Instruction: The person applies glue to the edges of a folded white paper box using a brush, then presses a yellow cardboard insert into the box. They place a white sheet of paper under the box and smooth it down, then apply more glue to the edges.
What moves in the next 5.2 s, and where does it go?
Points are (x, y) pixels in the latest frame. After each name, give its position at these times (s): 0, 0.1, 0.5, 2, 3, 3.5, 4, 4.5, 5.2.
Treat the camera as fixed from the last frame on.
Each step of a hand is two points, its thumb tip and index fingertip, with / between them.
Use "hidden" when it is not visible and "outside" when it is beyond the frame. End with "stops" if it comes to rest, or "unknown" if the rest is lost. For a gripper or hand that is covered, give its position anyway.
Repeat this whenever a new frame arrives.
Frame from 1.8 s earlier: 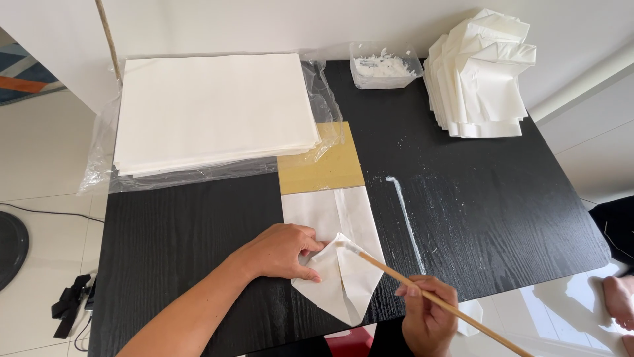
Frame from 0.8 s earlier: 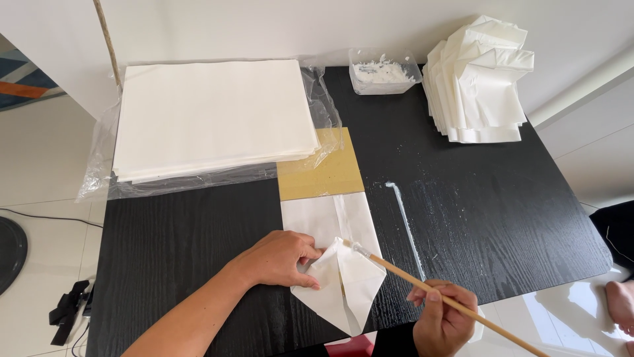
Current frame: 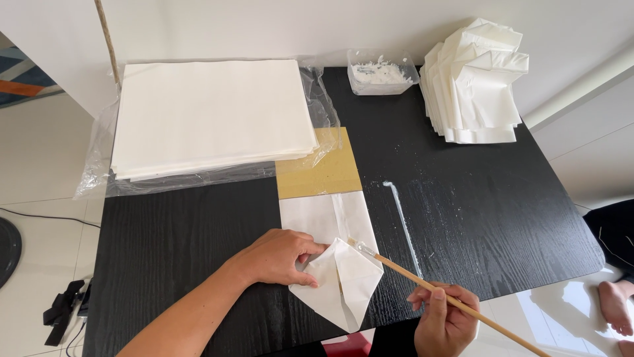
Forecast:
wooden-handled glue brush: (446, 297) (446, 300) (450, 311) (435, 316) (404, 317) (439, 281) (436, 269) (436, 262) (463, 107)
left hand: (316, 287)/(319, 266) (316, 287)/(332, 256) (317, 288)/(309, 267) (316, 288)/(324, 259) (316, 288)/(315, 263) (316, 287)/(318, 261) (316, 286)/(320, 259) (315, 285)/(329, 252) (322, 277)/(330, 255)
right hand: (440, 288)/(442, 291) (435, 289)/(437, 292) (439, 294)/(438, 300) (422, 306)/(425, 304) (398, 312)/(402, 312) (422, 274)/(427, 272) (408, 262)/(411, 259) (403, 256)/(405, 255) (445, 93)/(449, 97)

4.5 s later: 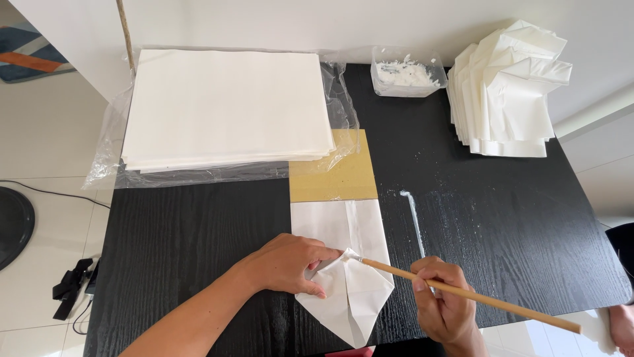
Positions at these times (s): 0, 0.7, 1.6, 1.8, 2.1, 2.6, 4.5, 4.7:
wooden-handled glue brush: (456, 291) (498, 123) (455, 112) (455, 112) (455, 112) hidden (464, 64) (464, 62)
folded white paper box: (342, 267) (344, 265) (344, 264) (343, 265) (341, 261) (343, 267) (344, 239) (344, 239)
left hand: (323, 298)/(339, 263) (331, 290)/(339, 266) (329, 292)/(328, 275) (330, 293)/(327, 274) (331, 290)/(330, 273) (324, 317)/(345, 299) unknown
right hand: (420, 280)/(422, 279) (479, 105)/(484, 110) (391, 264)/(391, 227) (372, 296)/(360, 267) (367, 293)/(356, 275) (380, 310)/(355, 303) (467, 66)/(459, 67) (469, 64)/(460, 65)

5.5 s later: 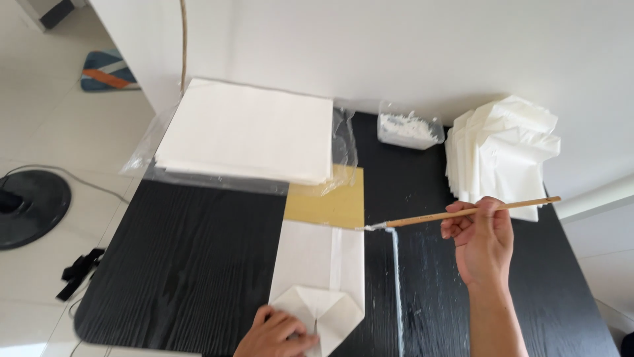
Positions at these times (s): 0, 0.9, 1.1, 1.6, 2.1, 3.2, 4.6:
wooden-handled glue brush: (463, 213) (402, 341) outside (385, 350) outside (381, 344) (390, 317)
left hand: (307, 349)/(315, 340) outside/(297, 351) outside/(311, 310) outside/(314, 307) outside/(320, 311) outside/(319, 311) outside/(318, 313)
right hand: (493, 201)/(471, 205) (378, 322)/(373, 308) (373, 343)/(360, 327) (360, 342)/(346, 339) (376, 347)/(367, 337) (362, 338)/(349, 337) (385, 307)/(370, 309)

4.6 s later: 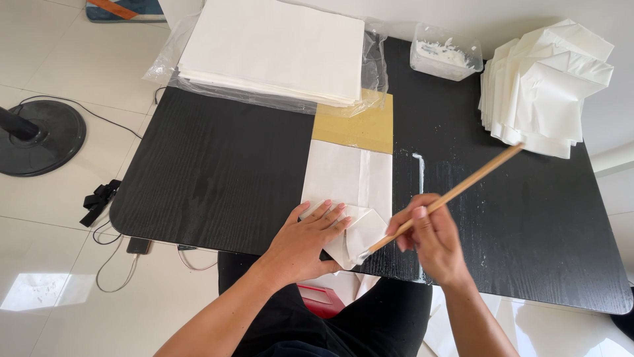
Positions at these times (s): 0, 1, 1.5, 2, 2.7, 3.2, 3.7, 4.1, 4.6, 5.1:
wooden-handled glue brush: (436, 204) (500, 272) (483, 303) (459, 336) (461, 331) (416, 325) (452, 301) (435, 312) (471, 286) (436, 275)
left hand: (342, 266)/(349, 220) (341, 269)/(341, 214) (333, 282)/(342, 214) (331, 281)/(343, 217) (335, 271)/(343, 218) (332, 267)/(341, 216) (331, 262)/(334, 216) (335, 266)/(334, 217) (334, 266)/(328, 215) (331, 267)/(325, 215)
right hand: (423, 208)/(406, 211) (443, 253)/(426, 248) (423, 282)/(414, 280) (407, 312)/(402, 306) (435, 310)/(435, 301) (403, 308)/(400, 299) (430, 287)/(432, 275) (398, 299)/(398, 287) (427, 267)/(430, 264) (383, 263)/(383, 257)

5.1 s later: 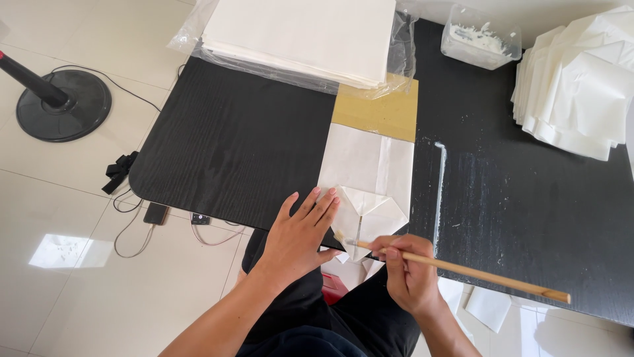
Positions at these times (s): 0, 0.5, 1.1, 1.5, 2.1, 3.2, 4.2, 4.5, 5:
wooden-handled glue brush: (448, 266) (486, 269) (472, 301) (459, 273) (512, 289) (486, 233) (494, 249) (496, 252) (458, 241)
right hand: (393, 249)/(393, 243) (413, 259)/(421, 247) (398, 275)/(407, 275) (391, 258)/(393, 258) (435, 260)/(422, 263) (421, 225)/(424, 223) (444, 238)/(445, 229) (450, 241)/(451, 229) (398, 237)/(389, 235)

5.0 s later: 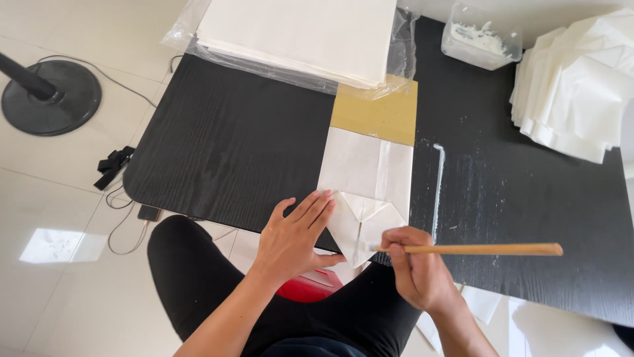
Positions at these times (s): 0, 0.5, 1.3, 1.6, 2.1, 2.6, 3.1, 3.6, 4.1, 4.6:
wooden-handled glue brush: (456, 249) (482, 297) (488, 321) (429, 335) (481, 331) (473, 272) (500, 284) (496, 272) (506, 265) (445, 250)
left hand: (346, 255)/(331, 200) (340, 258)/(329, 200) (332, 253)/(331, 202) (333, 253)/(330, 201) (347, 261)/(331, 202) (346, 264)/(331, 203) (346, 261)/(331, 203) (346, 260)/(331, 203) (346, 262)/(330, 204) (349, 255)/(330, 203)
right hand: (396, 244)/(387, 242) (407, 264)/(408, 254) (402, 283)/(402, 274) (373, 297)/(376, 287) (407, 284)/(395, 281) (393, 259)/(384, 258) (410, 263)/(410, 256) (407, 250)/(403, 248) (418, 247)/(416, 241) (391, 245)/(397, 244)

